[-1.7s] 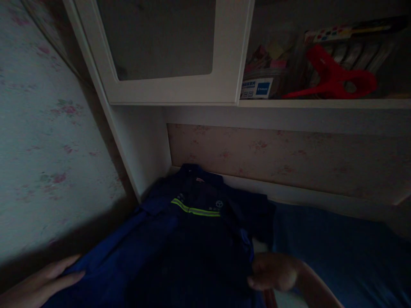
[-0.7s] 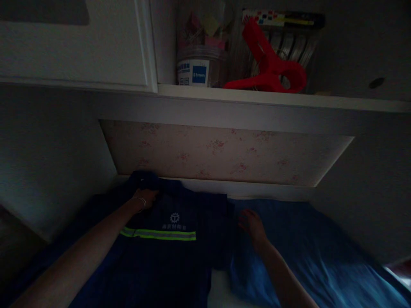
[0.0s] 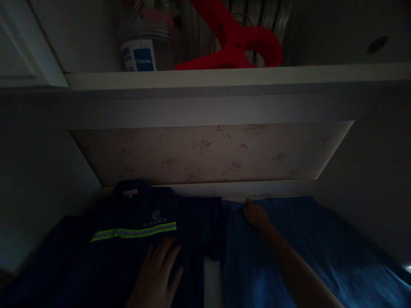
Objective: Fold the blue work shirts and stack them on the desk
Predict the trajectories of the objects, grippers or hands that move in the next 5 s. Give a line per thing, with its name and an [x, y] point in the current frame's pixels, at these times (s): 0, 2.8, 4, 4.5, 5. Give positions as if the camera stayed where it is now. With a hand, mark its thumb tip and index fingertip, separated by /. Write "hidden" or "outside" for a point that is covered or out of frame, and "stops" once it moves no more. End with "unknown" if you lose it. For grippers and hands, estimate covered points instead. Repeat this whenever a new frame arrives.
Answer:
light blue short-sleeved work shirt: [305, 244] [126, 299] outside outside outside
left hand: [170, 263]/[177, 243] [63, 250]/[63, 245] unknown
right hand: [245, 207]/[245, 205] [179, 222]/[186, 213] outside outside [224, 278]/[229, 295]

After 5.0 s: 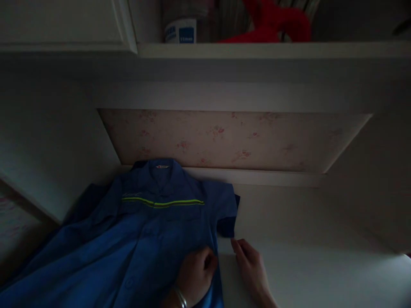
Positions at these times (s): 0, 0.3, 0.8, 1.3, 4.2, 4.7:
light blue short-sleeved work shirt: [135, 248] [135, 248] [135, 248] [135, 248] [228, 306] [221, 283]
left hand: [215, 257]/[216, 267] [215, 258]/[214, 265] [215, 259]/[215, 267] [215, 258]/[215, 266] [210, 284]/[195, 260] [172, 227]/[170, 227]
right hand: [233, 241]/[235, 255] [228, 244]/[231, 257] [226, 245]/[229, 258] [225, 245]/[228, 259] outside outside

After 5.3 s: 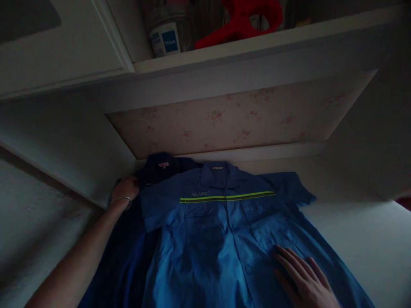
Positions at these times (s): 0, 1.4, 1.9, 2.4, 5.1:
light blue short-sleeved work shirt: [234, 240] [234, 240] [232, 239] [237, 243] outside
left hand: [145, 183]/[144, 183] [173, 198]/[172, 190] [149, 195]/[145, 191] [168, 180]/[166, 180] [166, 285]/[164, 277]
right hand: [278, 278]/[272, 256] [285, 178]/[285, 173] unknown

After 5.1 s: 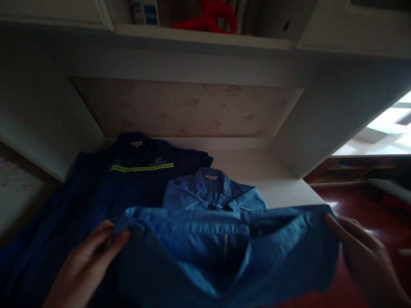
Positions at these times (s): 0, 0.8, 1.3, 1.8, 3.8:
light blue short-sleeved work shirt: [222, 240] [213, 208] [211, 202] [252, 166] [252, 166]
left hand: [131, 221]/[129, 221] [185, 170]/[185, 167] [179, 166]/[181, 169] [188, 177]/[188, 170] [169, 233]/[173, 234]
right hand: [316, 208]/[312, 208] [239, 174]/[236, 169] [241, 171]/[242, 171] [233, 178]/[234, 172] [196, 171]/[195, 173]

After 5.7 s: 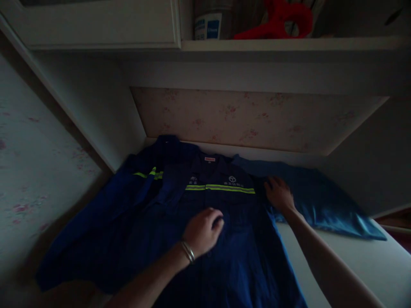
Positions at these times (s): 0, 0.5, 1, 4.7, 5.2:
navy short-sleeved work shirt: [209, 240] [206, 227] [205, 229] [208, 248] [212, 246]
left hand: [221, 224]/[223, 220] [177, 196]/[178, 192] [124, 186]/[122, 180] outside/[102, 305] unknown
right hand: [265, 184]/[267, 179] [260, 190]/[262, 183] [260, 191]/[261, 183] outside unknown

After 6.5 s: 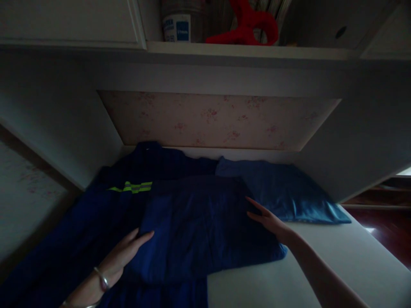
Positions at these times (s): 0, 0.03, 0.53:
navy short-sleeved work shirt: [202, 227] [202, 227] [216, 200]
left hand: [153, 230]/[154, 229] [156, 228]/[157, 227] [179, 185]/[177, 178]
right hand: [250, 212]/[247, 199] [248, 211]/[246, 198] [258, 184]/[255, 168]

